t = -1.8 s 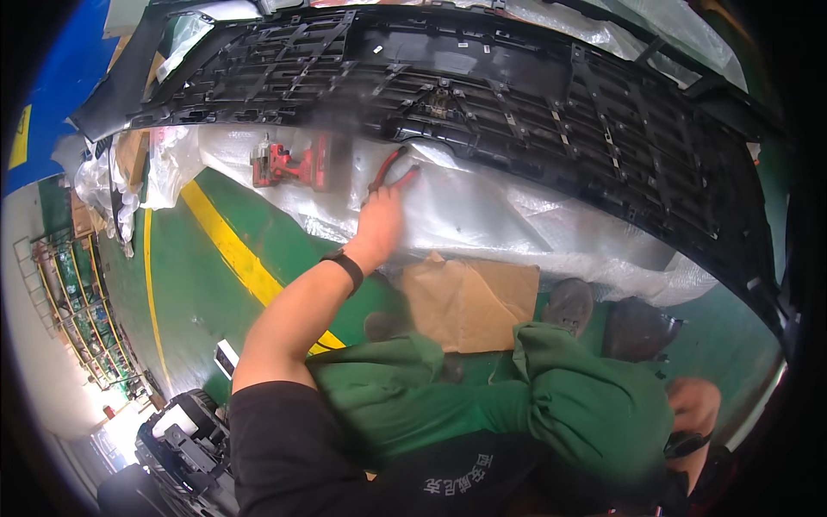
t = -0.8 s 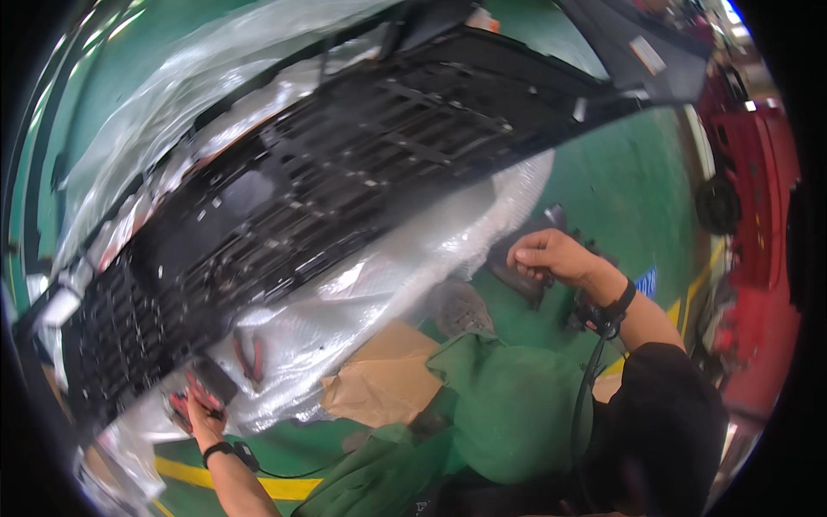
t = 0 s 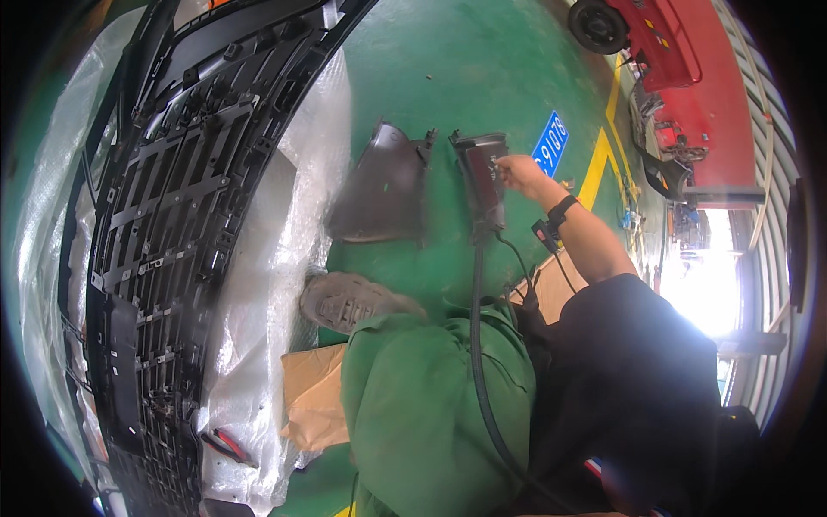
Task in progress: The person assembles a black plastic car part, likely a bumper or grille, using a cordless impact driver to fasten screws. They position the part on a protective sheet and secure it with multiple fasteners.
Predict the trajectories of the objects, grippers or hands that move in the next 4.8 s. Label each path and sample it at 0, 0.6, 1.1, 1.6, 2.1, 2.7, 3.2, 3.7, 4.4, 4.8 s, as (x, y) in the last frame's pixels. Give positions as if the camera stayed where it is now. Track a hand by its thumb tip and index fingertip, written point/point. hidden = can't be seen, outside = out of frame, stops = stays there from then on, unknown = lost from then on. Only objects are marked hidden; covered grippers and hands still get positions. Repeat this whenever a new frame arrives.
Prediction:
red cordless impact driver: (234, 467) (241, 415) (262, 378) (262, 374) stops
black triangular plastic panel: (384, 191) (384, 191) (411, 110) (384, 161) (370, 157) stops
silver screw: (495, 159) hidden hidden hidden hidden hidden (241, 237) hidden hidden hidden
left hand: (237, 493)/(223, 491) (256, 451)/(242, 450) (277, 405)/(266, 405) (279, 404)/(268, 402) (278, 401)/(268, 398) (278, 393)/(269, 391) stops
right hand: (498, 161)/(496, 165) (389, 180)/(364, 157) (467, 93)/(457, 90) (440, 165)/(433, 161) (334, 158)/(328, 153) (242, 229)/(234, 230) (245, 229)/(242, 229) (240, 230)/(237, 224) (242, 236)/(244, 226) (243, 239)/(246, 228)

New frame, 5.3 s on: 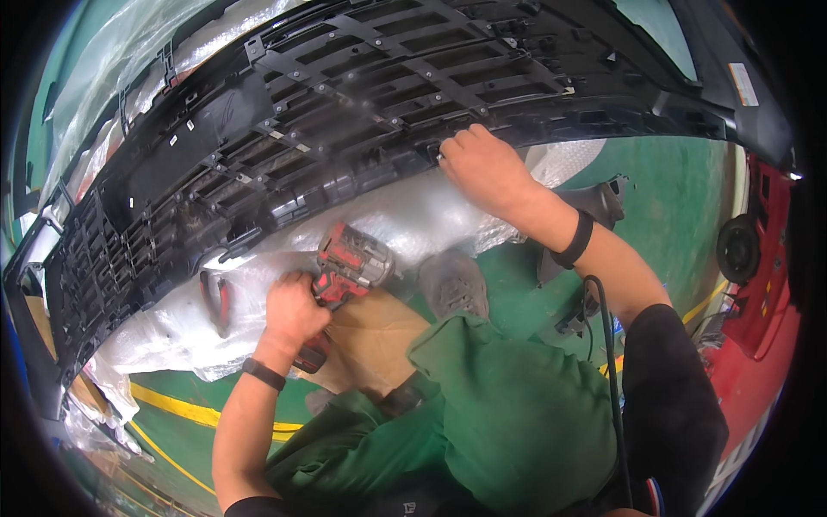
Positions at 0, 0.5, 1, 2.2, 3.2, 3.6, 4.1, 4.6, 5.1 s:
red cordless impact driver: (341, 279) (340, 279) (343, 278) (339, 279) (311, 274) (302, 277) (311, 286) stops
silver screw: hidden hidden hidden hidden hidden hidden (598, 297) (645, 265) (670, 184)
left hand: (318, 299)/(314, 288) (319, 297)/(315, 287) (322, 295)/(315, 288) (319, 295)/(312, 286) (308, 304)/(299, 281) (303, 305)/(292, 284) (308, 305)/(296, 291) stops
right hand: (456, 160)/(457, 158) (449, 160)/(452, 158) (455, 164)/(453, 162) (448, 167)/(448, 161) (667, 257)/(663, 258) (603, 300)/(607, 295) (599, 300)/(600, 296) (645, 267)/(644, 256) (674, 177)/(675, 176)

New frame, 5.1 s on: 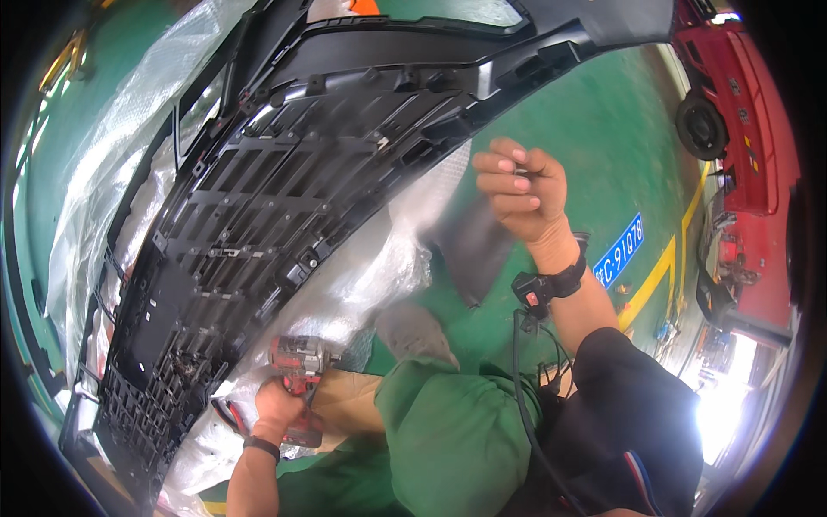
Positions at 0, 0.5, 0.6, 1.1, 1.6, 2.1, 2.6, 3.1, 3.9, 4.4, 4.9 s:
silver screw: (522, 171) (461, 173) (449, 174) (395, 179) hidden hidden hidden hidden hidden (384, 195) (384, 195)
right hand: (525, 158)/(523, 159) (420, 205)/(408, 208) (415, 206)/(407, 209) (400, 185)/(392, 175) (393, 191)/(385, 177) (397, 192)/(391, 185) (394, 191)/(385, 179) (390, 190)/(387, 181) (388, 181)/(390, 170) (493, 108)/(486, 96) (485, 118)/(479, 114)

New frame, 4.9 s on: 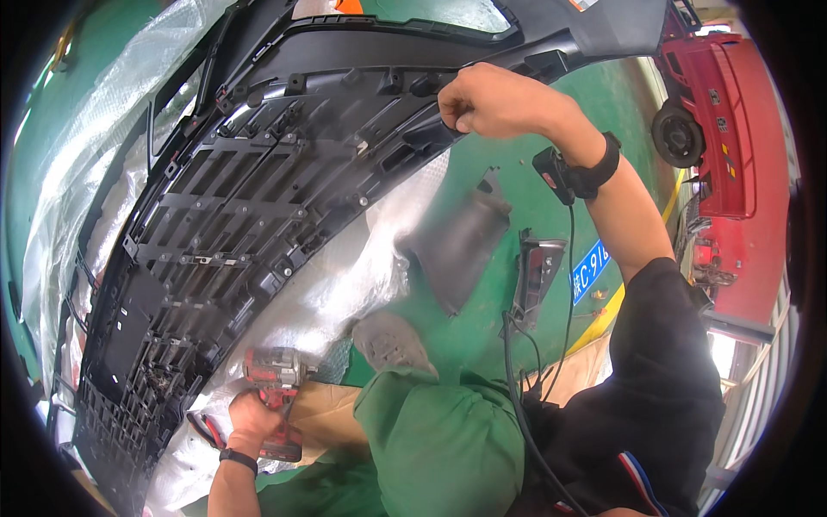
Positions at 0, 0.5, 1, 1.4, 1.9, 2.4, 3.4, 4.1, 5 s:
screwdriver bit with yellow band: hidden hidden hidden hidden hidden hidden (327, 296) (353, 247) (377, 159)
left hand: (279, 404)/(263, 402) (280, 404)/(266, 403) (280, 404)/(265, 402) (279, 404)/(265, 403) (279, 408)/(267, 406) (276, 400)/(267, 390) (340, 306)/(334, 289) (373, 231)/(365, 225) (396, 162)/(384, 158)
right hand: (469, 124)/(462, 120) (465, 126)/(468, 118) (464, 127)/(472, 120) (468, 119)/(475, 117) (458, 124)/(462, 112) (506, 188)/(501, 174) (485, 186)/(467, 183) (489, 168)/(492, 161) (483, 98)/(487, 106)

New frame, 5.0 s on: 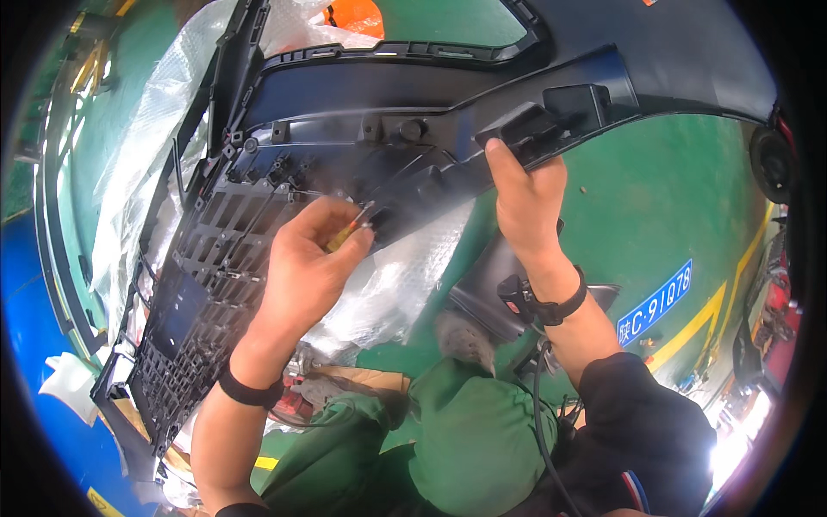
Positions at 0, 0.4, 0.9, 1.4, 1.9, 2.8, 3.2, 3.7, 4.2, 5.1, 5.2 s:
black car bumper with grille: (226, 265) (227, 252) (222, 247) (221, 251) (221, 251) (224, 251) (224, 250) (225, 249) stops
screwdriver bit with yellow band: (346, 231) (391, 208) (397, 203) (402, 198) (399, 195) (405, 191) stops
left hand: (366, 235)/(359, 226) (418, 205)/(425, 188) (420, 204)/(428, 191) (421, 205)/(431, 192) (421, 205)/(424, 187) (423, 203)/(423, 183) stops

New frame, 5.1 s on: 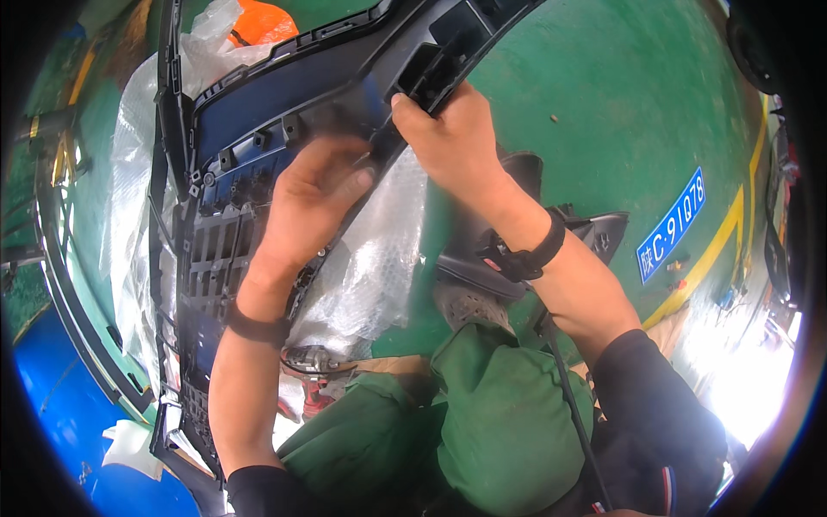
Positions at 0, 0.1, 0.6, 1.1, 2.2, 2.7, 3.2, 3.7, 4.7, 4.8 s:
red cordless impact driver: (315, 381) (315, 381) (315, 381) (315, 381) (315, 381) (319, 381) (289, 359) (426, 253) (605, 230) (606, 221)
black car bumper with grille: (217, 275) (218, 276) (220, 269) (226, 240) (218, 335) stops
screwdriver bit with yellow band: (348, 170) (348, 170) (343, 170) (332, 166) hidden hidden hidden (226, 286) (419, 161) (415, 159)
left hand: (368, 177)/(365, 155) (367, 178)/(364, 156) (361, 180)/(360, 163) (350, 175)/(355, 158) (316, 390)/(301, 381) (328, 395)/(315, 382) (326, 388)/(303, 350) (186, 248)/(219, 256) (359, 129)/(433, 107) (365, 125)/(432, 107)
right hand: (399, 96)/(412, 109) (399, 96)/(411, 108) (400, 99)/(413, 94) (386, 103)/(401, 92) (403, 263)/(400, 254) (384, 313)/(384, 305) (339, 404)/(319, 359) (399, 304)/(370, 265) (563, 275)/(550, 236) (564, 277)/(552, 235)

